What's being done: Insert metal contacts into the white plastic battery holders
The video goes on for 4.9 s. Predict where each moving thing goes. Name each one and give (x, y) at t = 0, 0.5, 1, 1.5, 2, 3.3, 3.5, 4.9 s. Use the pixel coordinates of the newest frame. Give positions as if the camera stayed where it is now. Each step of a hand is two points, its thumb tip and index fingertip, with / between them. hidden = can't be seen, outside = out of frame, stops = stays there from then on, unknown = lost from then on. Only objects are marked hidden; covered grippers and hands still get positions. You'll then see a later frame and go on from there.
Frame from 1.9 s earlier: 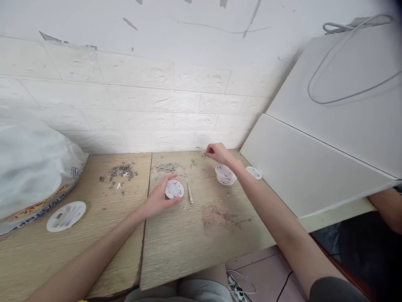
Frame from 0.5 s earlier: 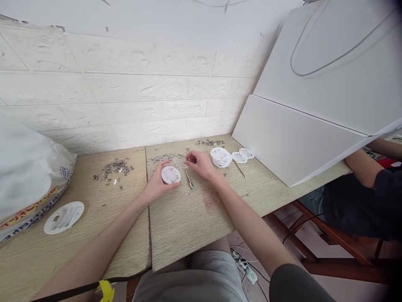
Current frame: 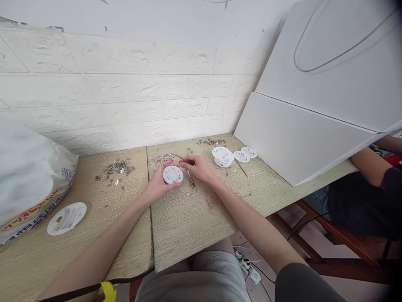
thin flat metal strip: (180, 158) (174, 168) (175, 168) (176, 166) (175, 165) (180, 155) (178, 156) hidden
left hand: (182, 183)/(172, 162) (182, 186)/(174, 160) (182, 185)/(174, 165) (180, 182)/(172, 162) (181, 182)/(172, 162) (180, 183)/(175, 160) (180, 181)/(176, 162) (174, 168)/(174, 167)
right hand: (180, 164)/(179, 165) (177, 169)/(174, 168) (176, 169)/(173, 170) (178, 166)/(177, 167) (176, 166)/(175, 167) (176, 169)/(179, 166) (176, 168)/(179, 167) (174, 167)/(176, 170)

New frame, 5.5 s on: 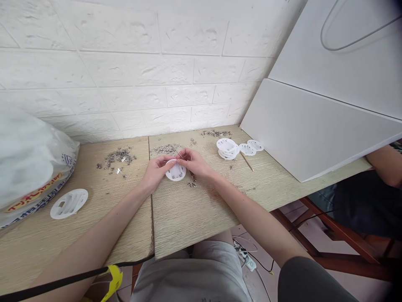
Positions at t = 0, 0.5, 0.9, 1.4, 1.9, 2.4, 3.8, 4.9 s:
round white plastic battery holder: (175, 170) (174, 170) (175, 170) (174, 171) (175, 170) (172, 155) (173, 160) (169, 156)
thin flat metal strip: hidden hidden hidden hidden hidden (187, 143) (177, 157) (179, 158)
left hand: (179, 160)/(177, 159) (179, 160)/(176, 160) (178, 160)/(177, 159) (179, 162)/(175, 161) (177, 161)/(174, 158) (165, 148)/(171, 149) (171, 153)/(171, 153) (165, 150)/(168, 151)
right hand: (175, 161)/(177, 159) (175, 161)/(177, 162) (176, 159)/(177, 159) (175, 161)/(176, 158) (175, 160)/(176, 157) (185, 145)/(181, 147) (183, 160)/(183, 168) (183, 159)/(182, 163)

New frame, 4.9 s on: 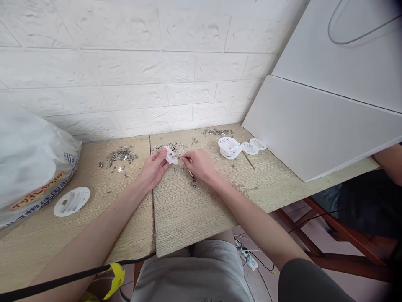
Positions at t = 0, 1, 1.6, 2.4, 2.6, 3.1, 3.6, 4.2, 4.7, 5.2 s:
left hand: (166, 149)/(169, 150) (169, 150)/(171, 150) (175, 154)/(172, 153) (171, 151)/(168, 152) (171, 151)/(169, 152) (173, 154)/(174, 150) (171, 152)/(169, 150) stops

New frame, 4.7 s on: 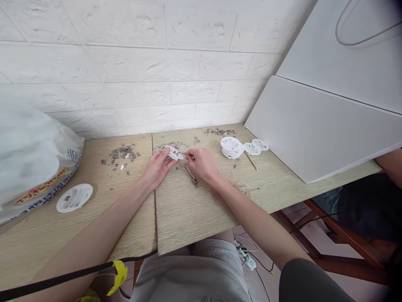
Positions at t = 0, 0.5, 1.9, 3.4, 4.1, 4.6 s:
left hand: (170, 147)/(173, 149) (172, 149)/(173, 150) (174, 151)/(178, 152) (169, 147)/(173, 149) (172, 148)/(177, 151) (178, 151)/(180, 152)

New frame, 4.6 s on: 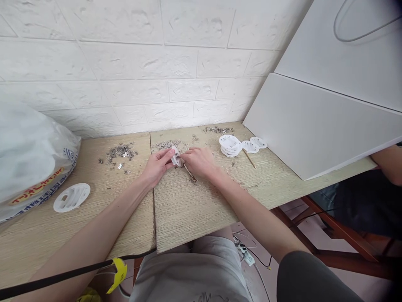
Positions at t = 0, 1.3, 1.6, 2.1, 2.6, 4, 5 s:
left hand: (176, 150)/(178, 151) (175, 151)/(172, 151) (175, 151)/(172, 150) (171, 148)/(174, 149) (170, 147)/(175, 150) (171, 149)/(174, 150) (176, 158)/(172, 157)
right hand: (187, 159)/(185, 163) (187, 157)/(186, 162) (187, 157)/(186, 162) (187, 156)/(185, 161) (186, 157)/(182, 162) (189, 156)/(188, 163) (177, 156)/(176, 156)

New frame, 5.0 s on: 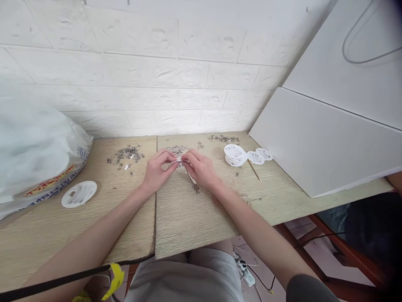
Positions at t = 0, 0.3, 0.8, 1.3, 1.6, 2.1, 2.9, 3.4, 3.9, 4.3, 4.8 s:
round white plastic battery holder: (178, 161) (179, 164) (178, 178) (178, 186) stops
thin flat metal strip: hidden hidden hidden (178, 170) (179, 171) (179, 171) (191, 153) hidden hidden hidden hidden
left hand: (181, 164)/(177, 162) (181, 164)/(178, 165) (179, 169)/(179, 169) (179, 180)/(179, 180) (179, 180)/(179, 179) (177, 180)/(176, 180) (178, 181)/(176, 180) (179, 179)/(178, 180) (180, 178)/(180, 180) stops
right hand: (182, 162)/(180, 162) (183, 163)/(181, 161) (183, 171)/(183, 168) (184, 180)/(184, 180) (183, 180)/(183, 179) (185, 179)/(187, 179) (190, 156)/(198, 166) (206, 152)/(204, 150) (200, 150)/(197, 150) (187, 155)/(190, 154) (186, 152)/(188, 153)

